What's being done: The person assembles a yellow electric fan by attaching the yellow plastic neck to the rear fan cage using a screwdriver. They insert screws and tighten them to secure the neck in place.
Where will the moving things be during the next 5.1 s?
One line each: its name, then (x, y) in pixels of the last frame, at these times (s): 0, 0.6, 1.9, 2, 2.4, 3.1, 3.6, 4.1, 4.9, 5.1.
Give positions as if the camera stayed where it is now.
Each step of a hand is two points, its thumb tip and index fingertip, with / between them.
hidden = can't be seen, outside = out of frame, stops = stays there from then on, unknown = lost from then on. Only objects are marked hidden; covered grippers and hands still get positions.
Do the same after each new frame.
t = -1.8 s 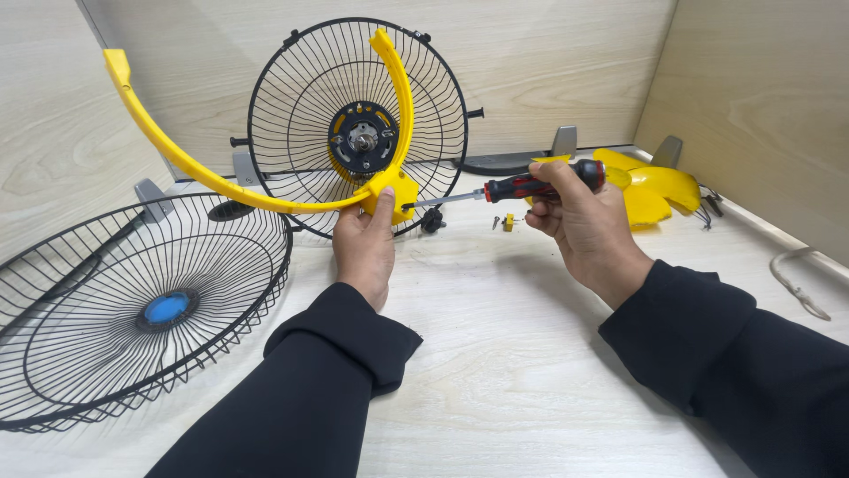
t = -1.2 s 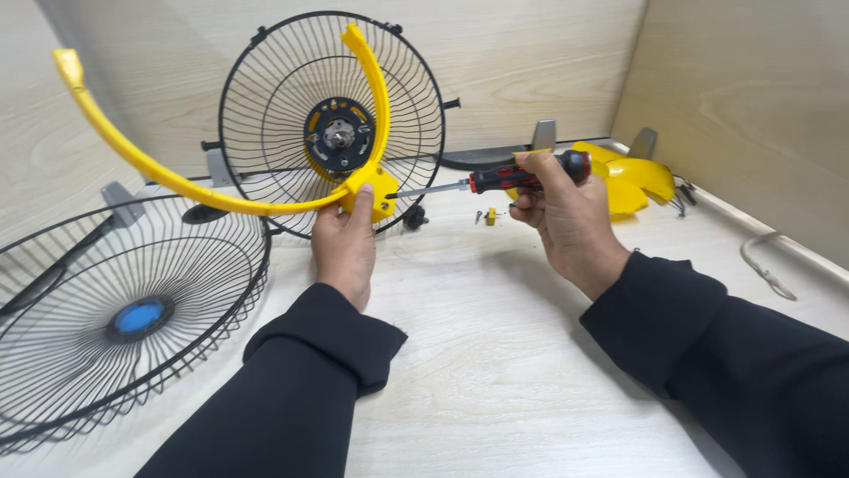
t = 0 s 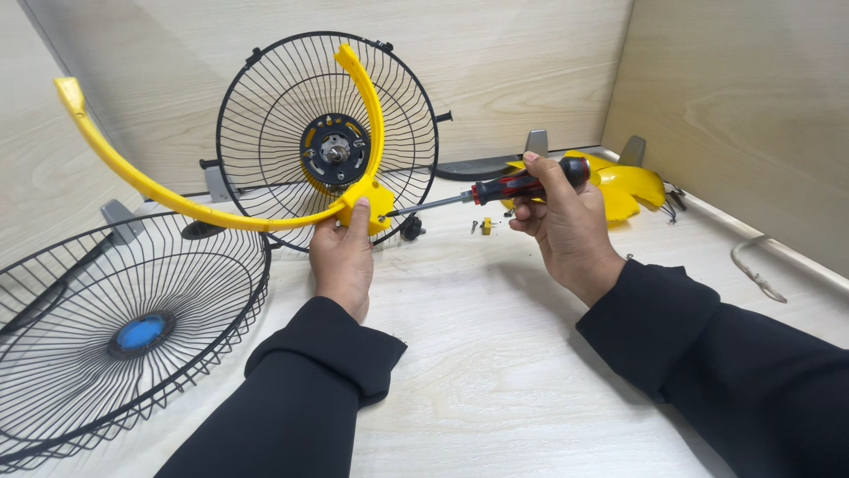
yellow U-shaped fan neck bracket: (366, 199) (364, 198) (369, 197) (368, 200) (368, 206) (363, 194) (358, 188) (354, 187) (346, 191) (355, 192)
red and black screwdriver: (494, 190) (487, 191) (501, 201) (503, 202) (511, 206) (502, 190) (505, 200) (509, 200) (506, 203) (515, 200)
right hand: (530, 157)/(529, 176) (523, 160)/(517, 175) (544, 172)/(537, 186) (548, 172)/(540, 186) (554, 176)/(544, 190) (538, 163)/(539, 179) (543, 173)/(545, 190) (548, 171)/(548, 189) (548, 173)/(542, 198) (556, 173)/(548, 200)

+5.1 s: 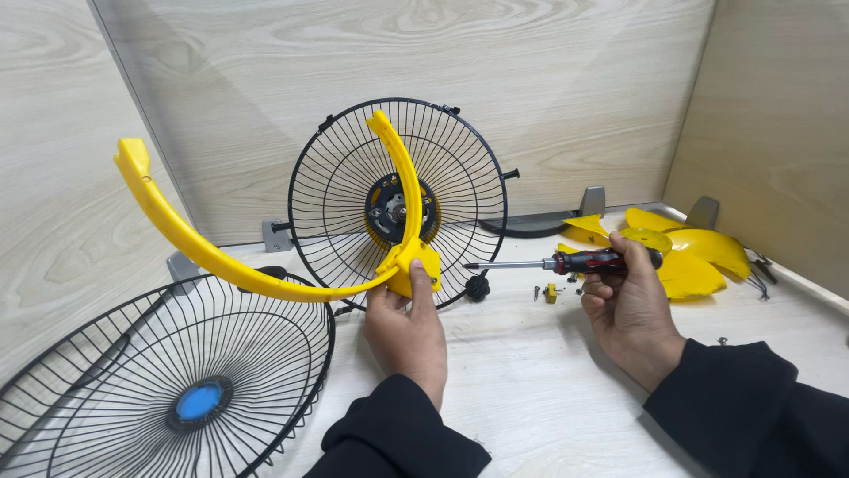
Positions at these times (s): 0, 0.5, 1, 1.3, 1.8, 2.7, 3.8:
red and black screwdriver: (573, 263) (553, 240) (545, 246) (545, 243) (536, 246) (533, 253) (529, 260)
left hand: (416, 263)/(407, 267) (402, 275)/(390, 272) (399, 274)/(389, 275) (398, 278)/(388, 278) (407, 272)/(396, 270) stops
right hand: (617, 236)/(610, 263) (595, 212)/(587, 242) (579, 221)/(575, 247) (583, 217)/(582, 244) (575, 215)/(574, 234) (572, 219)/(570, 238) (557, 244)/(573, 215)

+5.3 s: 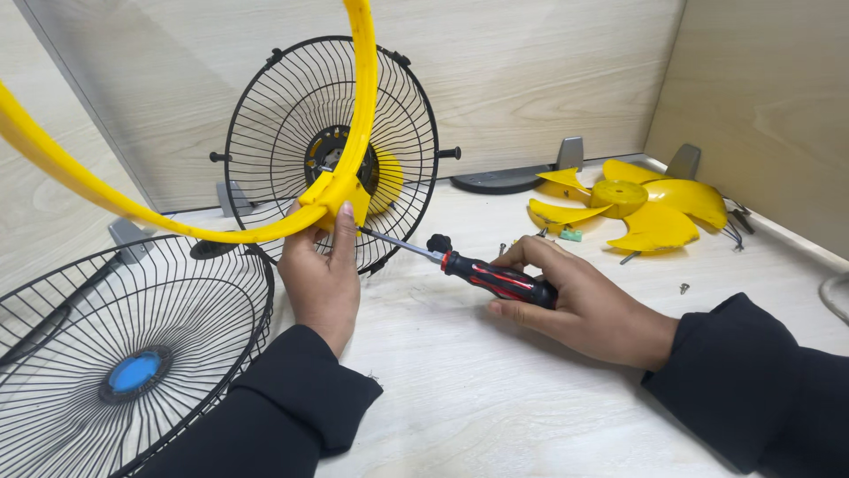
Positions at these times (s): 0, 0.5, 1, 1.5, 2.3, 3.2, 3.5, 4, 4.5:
left hand: (348, 210)/(323, 196) (343, 215)/(329, 213) (338, 210)/(333, 206) (335, 204)/(330, 198) (349, 208)/(337, 195) stops
right hand: (493, 310)/(495, 275) (481, 319)/(491, 271) (494, 279)/(470, 270) (503, 279)/(476, 264) (478, 329)/(472, 271) (492, 313)/(505, 298) (491, 304)/(482, 277) (501, 291)/(479, 267) (503, 279)/(472, 270)

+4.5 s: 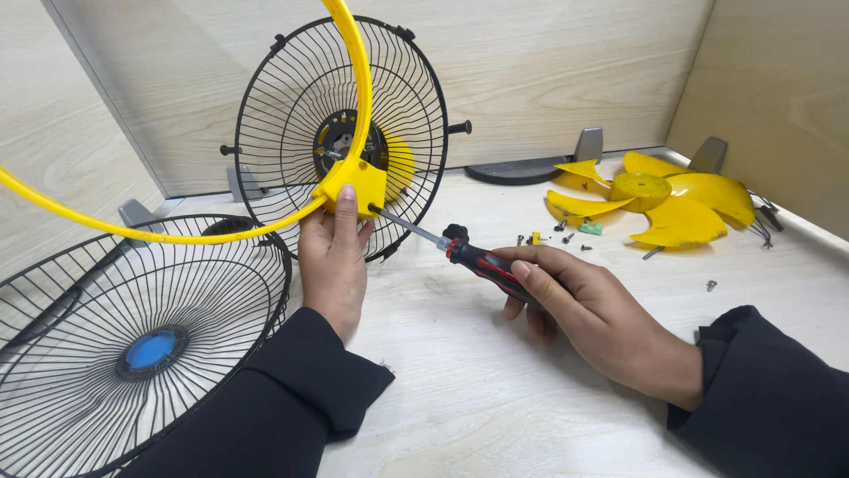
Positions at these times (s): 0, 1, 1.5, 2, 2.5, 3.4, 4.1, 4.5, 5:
yellow U-shaped fan neck bracket: (354, 183) (358, 181) (360, 181) (353, 183) (354, 183) (340, 172) (353, 104) (351, 109) (443, 173)
red and black screwdriver: (471, 258) (481, 248) (481, 250) (468, 258) (469, 261) (516, 195) (579, 168) (567, 171) (534, 182)
left hand: (346, 193)/(352, 187) (349, 190)/(355, 188) (355, 192)/(360, 187) (350, 193)/(351, 191) (350, 195)/(352, 191) (318, 174)/(345, 176) (308, 119)/(364, 96) (300, 114)/(366, 106) (395, 165)/(442, 167)
right hand: (522, 271)/(489, 261) (538, 255)/(506, 246) (540, 254)/(506, 254) (513, 299)/(518, 271) (509, 313)/(518, 270) (544, 232)/(541, 249) (578, 209)/(555, 218) (569, 214)/(551, 225) (518, 238)/(521, 234)

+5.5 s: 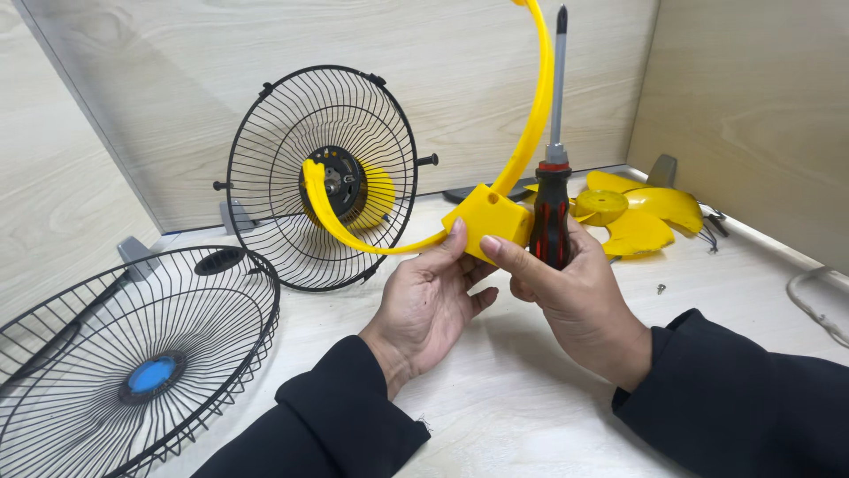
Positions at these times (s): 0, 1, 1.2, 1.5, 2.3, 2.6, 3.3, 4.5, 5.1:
yellow U-shaped fan neck bracket: (487, 222) (499, 215) (485, 221) (445, 216) (423, 224) stops
red and black screwdriver: (553, 183) (547, 235) (517, 274) (525, 241) (539, 208) (547, 210) (512, 226) (525, 220) (523, 221)
left hand: (453, 221)/(490, 225) (472, 213)/(497, 217) (464, 216)/(491, 218) (429, 220)/(444, 207) (409, 228)/(408, 201) (418, 230)/(409, 198) (424, 233)/(402, 199) (420, 235)/(404, 206) (425, 239)/(408, 207)
right hand: (499, 251)/(506, 232) (509, 257)/(511, 183) (511, 276)/(486, 214) (519, 263)/(527, 185) (518, 256)/(534, 222) (523, 259)/(533, 228) (505, 260)/(513, 253) (529, 230)/(511, 250) (527, 232)/(509, 252)

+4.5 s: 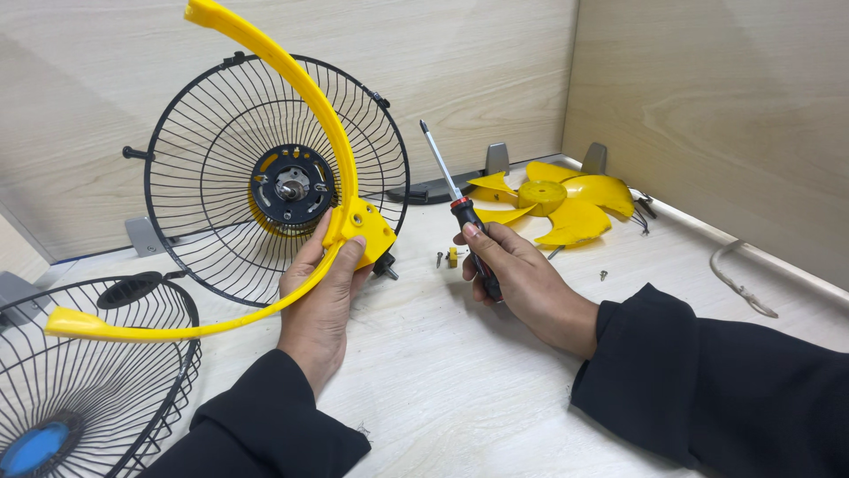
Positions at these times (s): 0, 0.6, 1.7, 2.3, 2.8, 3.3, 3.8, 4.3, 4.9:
yellow U-shaped fan neck bracket: (361, 230) (363, 231) (353, 223) (350, 222) (367, 221) (413, 234) (410, 237) (413, 217) (408, 211)
red and black screwdriver: (467, 218) (465, 219) (446, 233) (454, 220) (468, 224) (477, 227) (462, 240) (485, 229) (464, 229)
left hand: (358, 241)/(340, 210) (365, 245)/(344, 212) (360, 242)/(327, 202) (353, 237)/(324, 202) (361, 234)/(343, 198) (394, 246)/(400, 210) (393, 243)/(402, 216) (383, 232)/(390, 224) (374, 223)/(389, 219)
right hand: (471, 228)/(455, 249) (469, 230)/(453, 252) (446, 253)/(448, 250) (455, 251)/(463, 231) (463, 250)/(462, 262) (464, 236)/(443, 240) (445, 254)/(454, 269) (453, 238)/(442, 231) (438, 231)/(435, 244)

